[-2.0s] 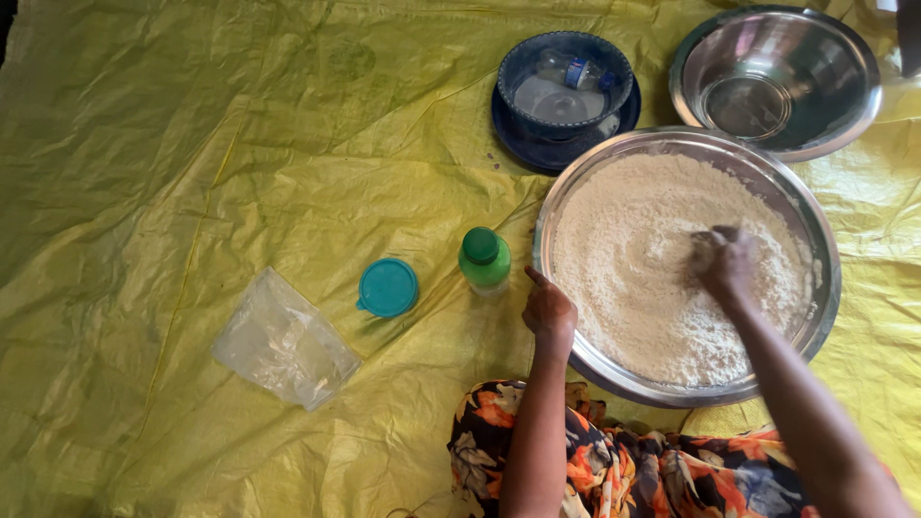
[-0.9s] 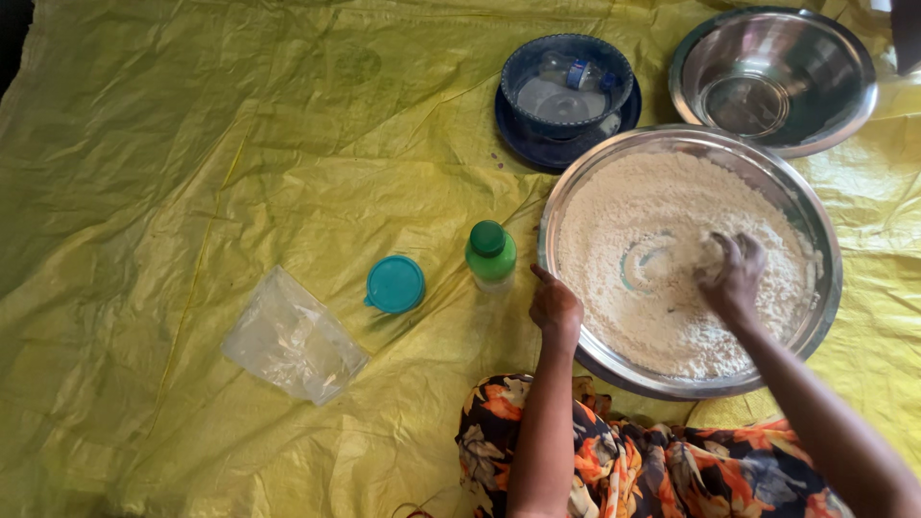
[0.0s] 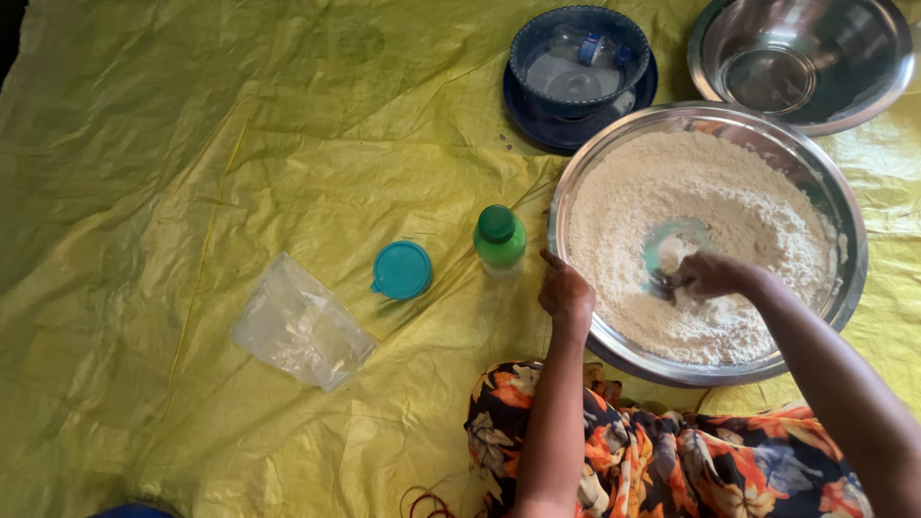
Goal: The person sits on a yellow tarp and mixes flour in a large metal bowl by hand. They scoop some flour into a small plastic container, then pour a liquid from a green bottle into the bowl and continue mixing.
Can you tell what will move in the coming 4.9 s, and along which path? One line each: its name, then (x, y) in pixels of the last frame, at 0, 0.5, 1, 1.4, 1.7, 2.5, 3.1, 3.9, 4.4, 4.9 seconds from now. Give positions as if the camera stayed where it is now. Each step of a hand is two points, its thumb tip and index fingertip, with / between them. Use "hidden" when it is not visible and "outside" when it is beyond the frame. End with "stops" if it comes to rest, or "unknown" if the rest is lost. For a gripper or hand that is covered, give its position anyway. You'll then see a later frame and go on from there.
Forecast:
green and clear plastic bottle: (499, 243) (499, 243) (499, 243) (499, 243) (499, 243) (499, 243) (499, 243) (499, 243) (499, 243) (525, 246)
dark green bottle cap: (497, 222) (497, 222) (497, 222) (497, 222) (497, 222) (497, 222) (497, 222) (497, 222) (497, 222) (520, 220)
left hand: (575, 282)/(535, 251) (578, 287)/(541, 255) (656, 371)/(640, 326) (618, 370)/(603, 299) (649, 435)/(641, 367) (556, 499)/(543, 469) (551, 495)/(538, 474) (490, 381)/(482, 372) (486, 170)/(451, 176) (531, 203)/(475, 181)
right hand: (690, 290)/(678, 294) (686, 304)/(674, 298) (697, 299)/(689, 275) (807, 245)/(788, 229) (853, 210)/(832, 198) (777, 252)/(766, 227) (789, 235)/(781, 218) (780, 257)/(766, 233) (767, 275)/(752, 249) (713, 276)/(721, 249)

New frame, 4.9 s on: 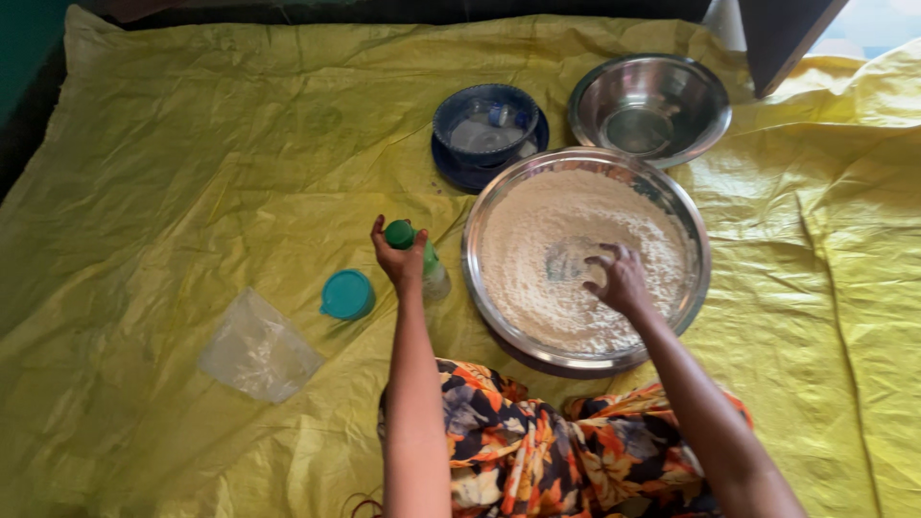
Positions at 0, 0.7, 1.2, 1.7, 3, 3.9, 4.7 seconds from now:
green and clear plastic bottle: (423, 263) (416, 252) (419, 249) (477, 259) (487, 269) (487, 264) (479, 260)
dark green bottle cap: (400, 233) (397, 224) (407, 212) (477, 213) (499, 231) (506, 225) (728, 317)
left hand: (424, 229)/(382, 215) (442, 239)/(394, 241) (454, 239)/(402, 224) (510, 260)/(463, 228) (520, 279)/(487, 233) (518, 277)/(482, 230) (510, 270)/(470, 229)
right hand: (586, 286)/(588, 262) (594, 271)/(592, 259) (585, 236)/(598, 212) (457, 228)/(511, 213) (496, 256)/(502, 213) (500, 254)/(494, 214) (718, 300)/(763, 292)

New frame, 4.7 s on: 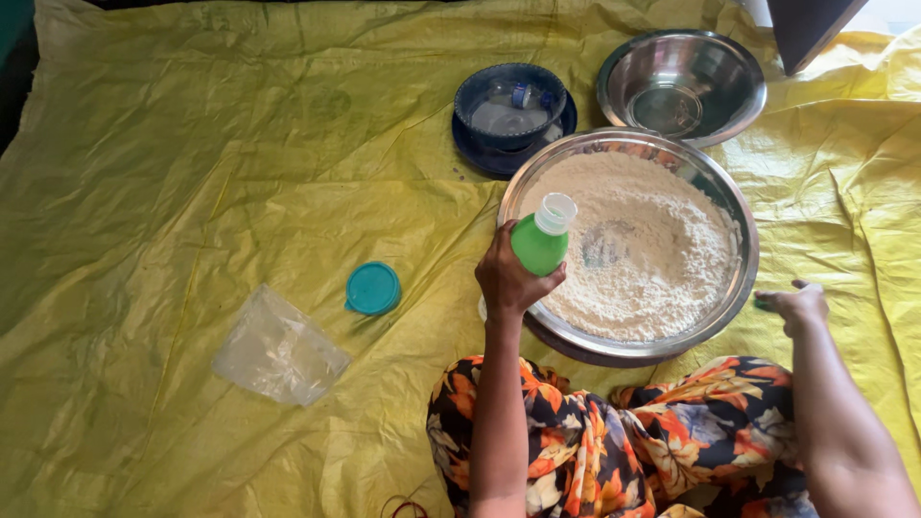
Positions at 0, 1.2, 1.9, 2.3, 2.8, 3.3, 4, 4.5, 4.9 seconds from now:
green and clear plastic bottle: (531, 253) (555, 300) (538, 287) (547, 300) (543, 276) (453, 247) (440, 256) stops
dark green bottle cap: (764, 302) (757, 334) stops
left hand: (560, 262)/(518, 220) (581, 314)/(577, 262) (564, 302)/(548, 241) (562, 304)/(569, 266) (580, 290)/(549, 227) (479, 243)/(424, 227) (464, 247)/(415, 246) (467, 244)/(405, 251) (481, 237)/(399, 241)
right hand: (755, 285)/(798, 276) (626, 230)/(618, 224) (620, 232)/(627, 243) (624, 243)/(622, 246) (643, 200)/(645, 207) (559, 279)/(567, 287) (658, 174)/(657, 186) (582, 201)/(577, 210) (626, 184)/(620, 179)

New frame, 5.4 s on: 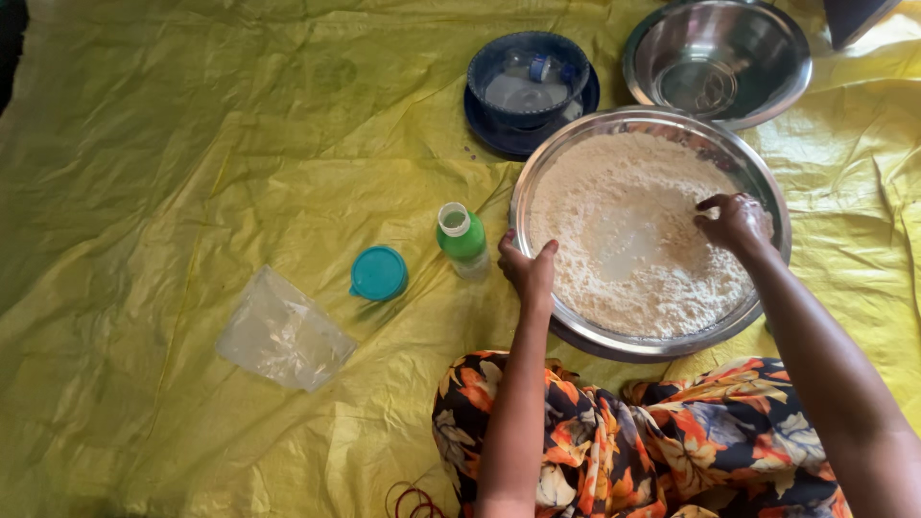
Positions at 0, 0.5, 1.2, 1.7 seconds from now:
right hand: (697, 221)/(699, 208) (650, 228)/(675, 213) (678, 197)/(706, 168) (602, 238)/(625, 218)

